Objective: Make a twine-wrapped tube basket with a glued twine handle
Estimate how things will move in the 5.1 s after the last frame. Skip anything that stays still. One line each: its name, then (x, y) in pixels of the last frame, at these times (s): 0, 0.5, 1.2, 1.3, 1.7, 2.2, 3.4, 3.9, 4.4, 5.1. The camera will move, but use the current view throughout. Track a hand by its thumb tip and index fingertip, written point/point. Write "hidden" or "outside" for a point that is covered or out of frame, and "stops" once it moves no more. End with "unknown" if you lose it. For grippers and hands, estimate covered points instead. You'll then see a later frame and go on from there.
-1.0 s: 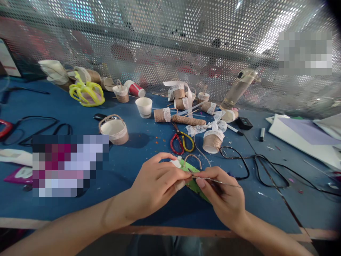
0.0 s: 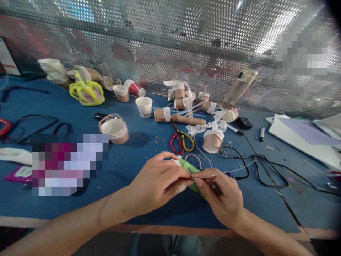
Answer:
left hand: (190, 181)/(189, 184) (191, 180)/(190, 188) (193, 182)/(191, 188) (193, 182)/(191, 197) (192, 179)/(190, 187) (189, 180)/(190, 182) (191, 182)/(191, 185) (189, 179)/(193, 185) (190, 181)/(193, 190) (182, 177)/(188, 180)

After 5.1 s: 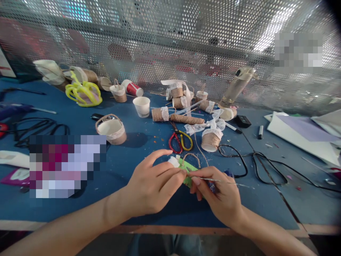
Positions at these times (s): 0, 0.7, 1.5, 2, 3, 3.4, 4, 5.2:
left hand: (179, 177)/(185, 179) (188, 179)/(189, 186) (188, 182)/(187, 192) (187, 183)/(188, 187) (186, 179)/(187, 183) (186, 179)/(189, 177) (186, 179)/(188, 180) (187, 179)/(188, 185)

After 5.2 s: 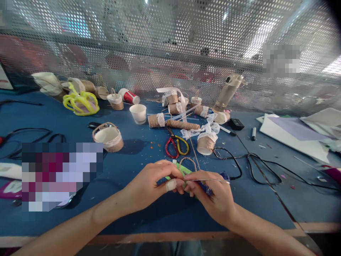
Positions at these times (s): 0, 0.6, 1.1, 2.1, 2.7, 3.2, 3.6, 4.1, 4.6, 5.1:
thin wire wrapped with twine: (197, 181) (197, 180) (193, 176) (192, 173) (189, 172) (195, 170) (193, 167) (193, 172) stops
left hand: (182, 182)/(182, 189) (182, 185)/(183, 192) (182, 181)/(183, 183) (182, 181)/(185, 182) (182, 178)/(183, 176) (190, 172)/(191, 174) (186, 172)/(188, 179) (187, 178)/(189, 176) (183, 173)/(186, 172) (182, 177)/(186, 174)
right hand: (190, 183)/(184, 181) (191, 183)/(187, 182) (190, 179)/(186, 179) (194, 178)/(191, 178) (192, 178)/(189, 176) (197, 174)/(196, 173) (195, 170)/(192, 171) (194, 175)/(191, 174) (193, 173)/(189, 172) (191, 175)/(189, 173)

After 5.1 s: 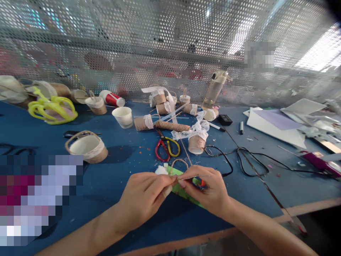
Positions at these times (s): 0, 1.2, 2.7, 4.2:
left hand: (172, 185)/(176, 182) (176, 182)/(178, 190) (173, 184)/(174, 187) (177, 188)/(179, 194)
right hand: (181, 182)/(178, 181) (184, 181)/(179, 182) (188, 180)/(183, 180) (186, 185)/(181, 187)

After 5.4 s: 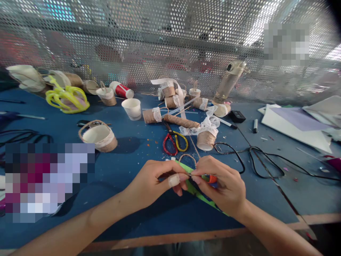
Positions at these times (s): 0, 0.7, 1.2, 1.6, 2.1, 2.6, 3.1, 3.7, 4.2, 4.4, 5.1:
thin wire wrapped with twine: (194, 176) (193, 174) (192, 173) (195, 178) (194, 177) (192, 172) (192, 172) (192, 171) (186, 170) (188, 169) (191, 172)
long spool of jute twine: (181, 122) (181, 122) (181, 122) (181, 122) (181, 122) (181, 122) (181, 122) (181, 122) (182, 122) (182, 122) (192, 122)
left hand: (184, 177)/(188, 184) (185, 178)/(189, 178) (182, 177)/(187, 178) (183, 181)/(185, 179) (183, 181)/(186, 188) (181, 177)/(186, 178) (179, 175)/(184, 176) (184, 177)/(184, 184) (175, 175)/(180, 175) (173, 176)/(179, 176) (180, 177)/(181, 182)
right hand: (195, 176)/(192, 177) (196, 175)/(190, 176) (193, 175)/(190, 174) (194, 179)/(191, 178) (193, 180)/(190, 179) (194, 172)/(191, 173) (195, 175)/(192, 175) (194, 173)/(190, 173) (197, 146)/(190, 148) (218, 137)/(206, 135) (198, 169)/(182, 160)

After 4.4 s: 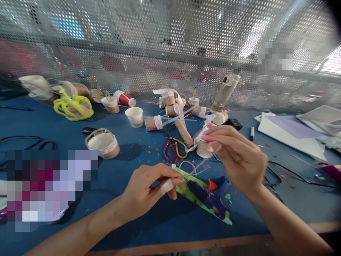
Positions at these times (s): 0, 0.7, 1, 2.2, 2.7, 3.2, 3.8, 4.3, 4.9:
thin wire wrapped with twine: (189, 175) (192, 178) (195, 186) (193, 171) (193, 172) (190, 173) stops
long spool of jute twine: (184, 132) (192, 132) stops
left hand: (175, 182)/(181, 182) (182, 183)/(182, 188) (185, 191)/(182, 199) (182, 176)/(189, 179) (181, 175)/(183, 178) (180, 175)/(183, 180) (181, 174)/(182, 180) (183, 177)/(184, 182) (181, 172)/(182, 175)
right hand: (215, 146)/(205, 145) (198, 176)/(184, 166) (192, 178)/(181, 177) (203, 166)/(191, 170) (201, 165)/(190, 168) (218, 150)/(214, 153) (203, 176)/(189, 157) (192, 178)/(189, 177) (191, 176)/(186, 178)

